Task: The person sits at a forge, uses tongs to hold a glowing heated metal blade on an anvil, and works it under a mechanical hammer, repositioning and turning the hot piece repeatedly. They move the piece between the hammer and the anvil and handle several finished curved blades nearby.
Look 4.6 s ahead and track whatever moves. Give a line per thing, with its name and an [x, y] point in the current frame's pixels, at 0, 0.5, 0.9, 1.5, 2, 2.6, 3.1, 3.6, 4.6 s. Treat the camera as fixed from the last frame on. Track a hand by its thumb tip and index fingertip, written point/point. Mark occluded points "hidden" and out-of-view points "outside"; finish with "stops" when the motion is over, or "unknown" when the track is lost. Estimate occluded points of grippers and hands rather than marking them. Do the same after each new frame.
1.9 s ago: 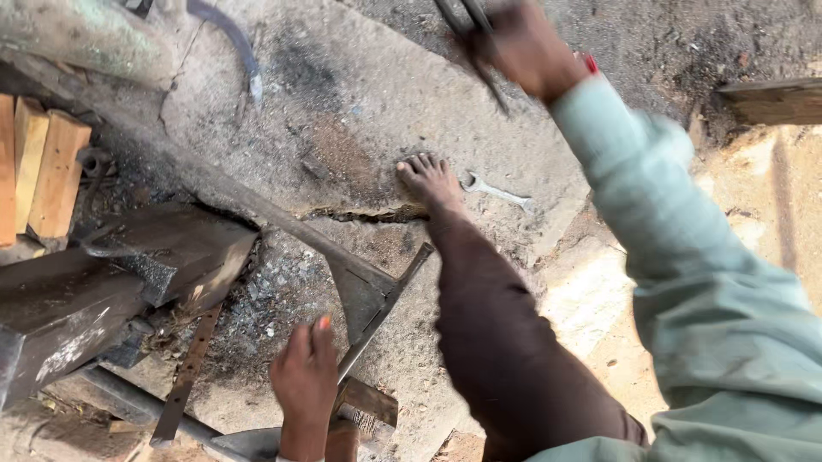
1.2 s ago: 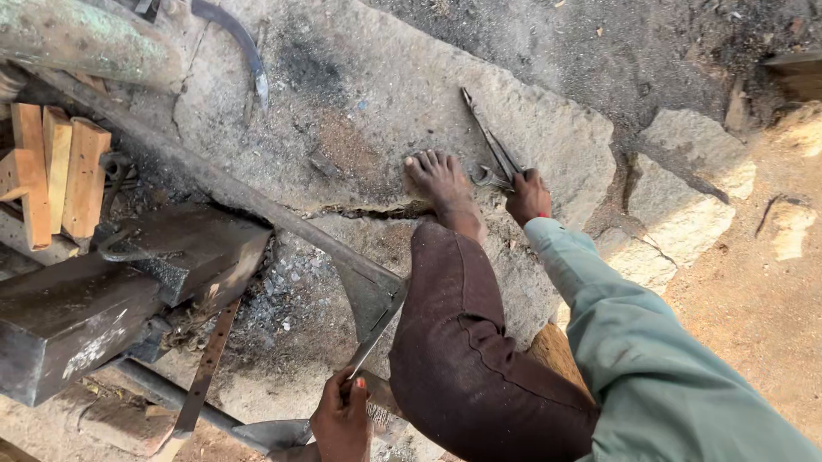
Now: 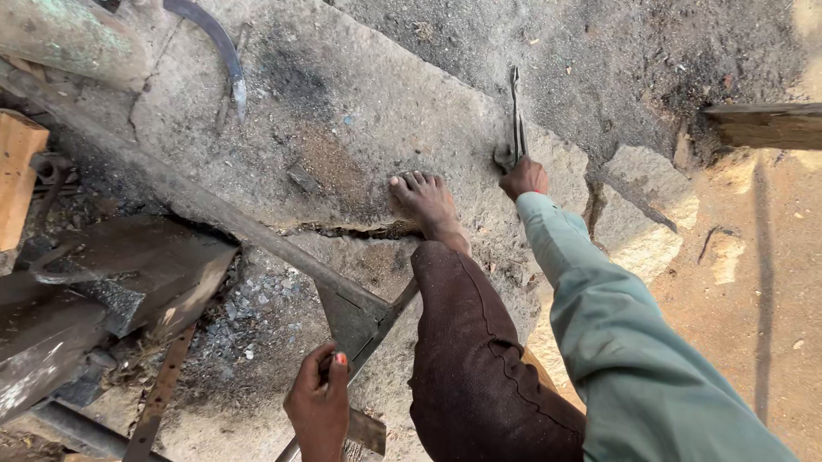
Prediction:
long iron tongs: [518, 122] [519, 138] [294, 84] [181, 77] [134, 89] [173, 85] [183, 251] [225, 219] [275, 227]
silver open-end wrench: [506, 164] [512, 189] [298, 190] hidden hidden outside outside outside outside
curved sickle blade with heated tip: hidden [52, 31] [52, 31] [52, 31] outside outside hidden outside outside
left hand: [339, 361]/[332, 348] [380, 281]/[375, 270] [366, 220]/[374, 227] unknown
right hand: [493, 168]/[516, 162] [501, 177]/[506, 173] [326, 140]/[316, 133] [205, 135]/[180, 106] [166, 143]/[130, 125] [202, 123]/[207, 120] [289, 323]/[271, 311] [308, 309]/[303, 294] [336, 310]/[331, 289]

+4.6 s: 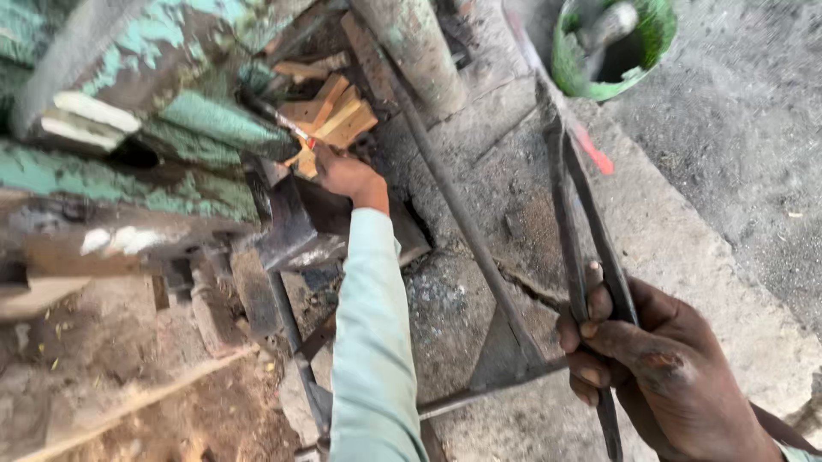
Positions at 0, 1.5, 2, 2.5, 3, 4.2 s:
long iron tongs: [584, 250] [586, 261] [575, 261] [582, 255] [588, 243] [383, 274]
silver open-end wrench: [290, 126] [274, 128] [272, 125] [434, 199] [556, 254] hidden
curved sickle blade with heated tip: [555, 96] [623, 106] [605, 106] [584, 112] [537, 168] [242, 309]
left hand: [300, 137]/[322, 139] [304, 144]/[323, 148] [276, 142]/[294, 151] [289, 96]/[312, 102] [570, 270]/[548, 273] outside
right hand: [595, 325]/[600, 309] [596, 343]/[595, 322] [588, 337]/[588, 325] [595, 323]/[592, 318] [631, 336]/[637, 344] [420, 317]/[419, 310]

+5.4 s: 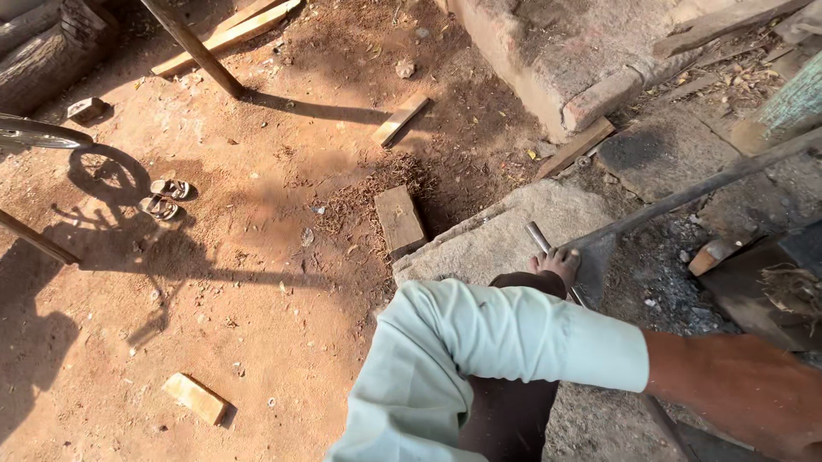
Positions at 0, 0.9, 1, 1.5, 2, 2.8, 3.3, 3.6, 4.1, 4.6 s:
left hand: [818, 456]/outside [585, 260]/[576, 253] [589, 266]/[579, 258] outside outside outside outside outside outside outside
right hand: [694, 330]/[710, 335] [551, 305]/[563, 282] [542, 293]/[553, 269] [704, 341]/[711, 333] outside outside outside outside outside outside

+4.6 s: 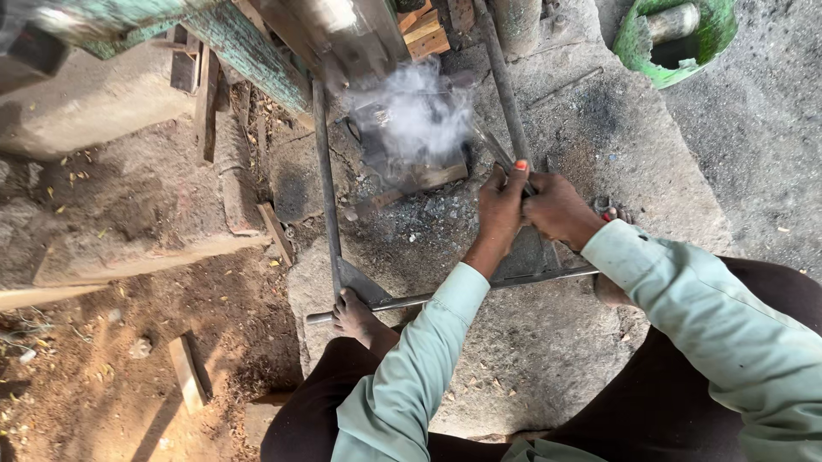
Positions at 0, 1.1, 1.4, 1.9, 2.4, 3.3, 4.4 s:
long iron tongs: [495, 150] [490, 138] [478, 130] [460, 127] [454, 122] [470, 132] [495, 139]
curved sickle blade with heated tip: hidden [406, 93] [388, 84] [385, 80] [383, 76] [388, 87] [393, 100]
left hand: [522, 165]/[523, 180] [529, 156]/[526, 169] [514, 146]/[517, 160] [490, 142]/[492, 165] [486, 143]/[489, 163] [502, 145]/[500, 171] [533, 146]/[527, 176]
right hand: [526, 207]/[517, 201] [537, 203]/[530, 200] [518, 193]/[515, 187] [499, 188]/[488, 184] [492, 186]/[486, 186] [512, 189]/[504, 189] [546, 195]/[540, 195]

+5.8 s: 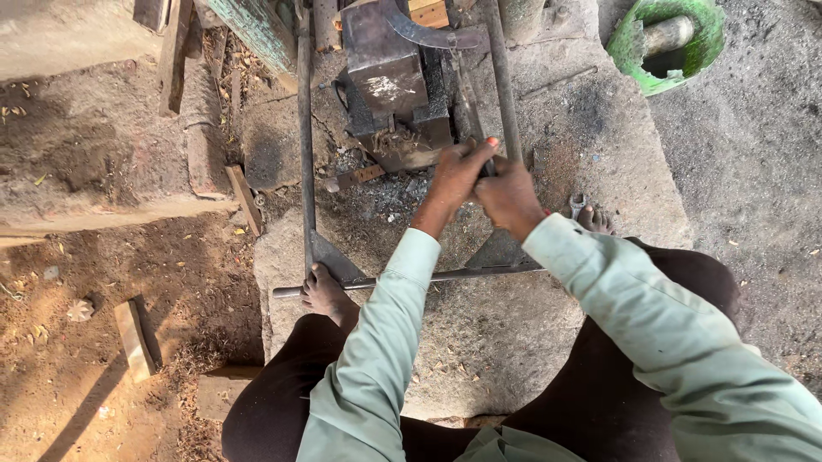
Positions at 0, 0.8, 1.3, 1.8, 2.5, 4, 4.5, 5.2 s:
long iron tongs: [473, 113] [441, 99] [447, 102] [445, 106] [450, 95] [486, 119] [494, 122] [512, 118]
curved sickle blade with heated tip: [424, 35] [413, 27] [377, 49] [372, 40] [389, 34] [388, 57] [393, 65] [436, 50]
left hand: [492, 142]/[490, 162] [457, 130]/[458, 143] [473, 128]/[474, 144] [470, 129]/[469, 148] [476, 120]/[475, 141] [517, 127]/[515, 158] [531, 130]/[524, 161] [542, 137]/[538, 166]
right hand: [476, 182]/[474, 183] [437, 166]/[443, 166] [464, 168]/[464, 167] [467, 169]/[461, 171] [470, 165]/[468, 166] [522, 180]/[520, 182] [532, 184]/[532, 189] [531, 189]/[531, 190]

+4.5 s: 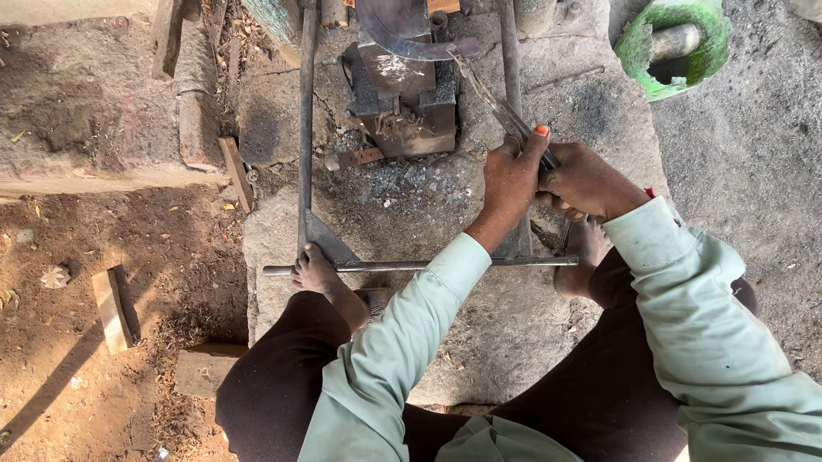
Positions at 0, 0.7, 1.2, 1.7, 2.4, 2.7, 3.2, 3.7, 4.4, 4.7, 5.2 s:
long iron tongs: [507, 118] [527, 115] [496, 107] [469, 96] [454, 83] [445, 99] [447, 95] [467, 102] [478, 109] [484, 113] [490, 120]
curved sickle blade with heated tip: [408, 49] [455, 37] [448, 21] [437, 10] outside [387, 30] [376, 19] [403, 36] [398, 43] [397, 47] [406, 56]
left hand: [545, 130]/[534, 161] [555, 138]/[547, 167] [514, 133]/[512, 154] [480, 129]/[476, 148] [472, 112]/[471, 122] [468, 130]/[469, 146] [469, 123]/[472, 138] [494, 133]/[491, 155] [510, 135]/[505, 162] [517, 135]/[514, 161] [525, 138]/[522, 166]
right hand: [540, 185]/[539, 190] [538, 190]/[539, 191] [495, 178]/[495, 176] [456, 167]/[454, 163] [454, 152]/[453, 151] [456, 175]/[455, 172] [460, 167]/[459, 164] [489, 180]/[484, 178] [507, 183]/[501, 183] [514, 182]/[509, 183] [524, 187]/[519, 189]

